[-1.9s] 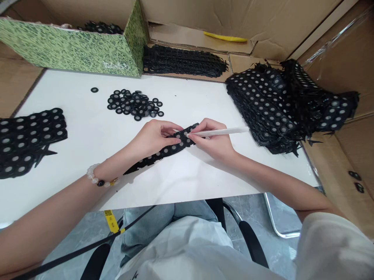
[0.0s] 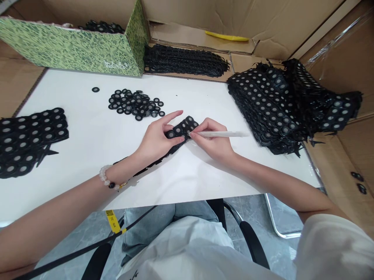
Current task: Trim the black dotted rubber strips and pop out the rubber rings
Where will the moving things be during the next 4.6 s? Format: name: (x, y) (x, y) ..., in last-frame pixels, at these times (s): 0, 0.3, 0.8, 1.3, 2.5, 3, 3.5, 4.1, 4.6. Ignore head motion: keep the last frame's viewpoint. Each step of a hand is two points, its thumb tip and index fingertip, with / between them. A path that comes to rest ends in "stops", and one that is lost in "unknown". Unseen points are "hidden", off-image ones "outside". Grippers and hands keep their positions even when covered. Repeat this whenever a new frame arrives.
black dotted rubber strip: (165, 152) (167, 152) (168, 154) (169, 156) (166, 157) (166, 157) (167, 153) (171, 153) (176, 144)
white pen-shaped craft knife: (217, 135) (216, 137) (223, 133) (224, 133) (221, 133) (216, 139) (233, 115) (224, 117) (244, 104)
left hand: (186, 138)/(182, 113) (188, 139)/(183, 114) (187, 135)/(185, 123) (189, 138)/(187, 122) (186, 142)/(184, 141) (185, 141)/(181, 119) (188, 140)/(187, 120) (191, 143)/(191, 118) (184, 136)/(181, 136)
right hand: (191, 134)/(197, 137) (190, 134)/(195, 138) (192, 130)/(198, 133) (193, 131)/(200, 134) (190, 137)/(198, 139) (190, 136)/(195, 141) (204, 118)/(212, 119) (209, 124)/(214, 121) (211, 114)/(221, 112)

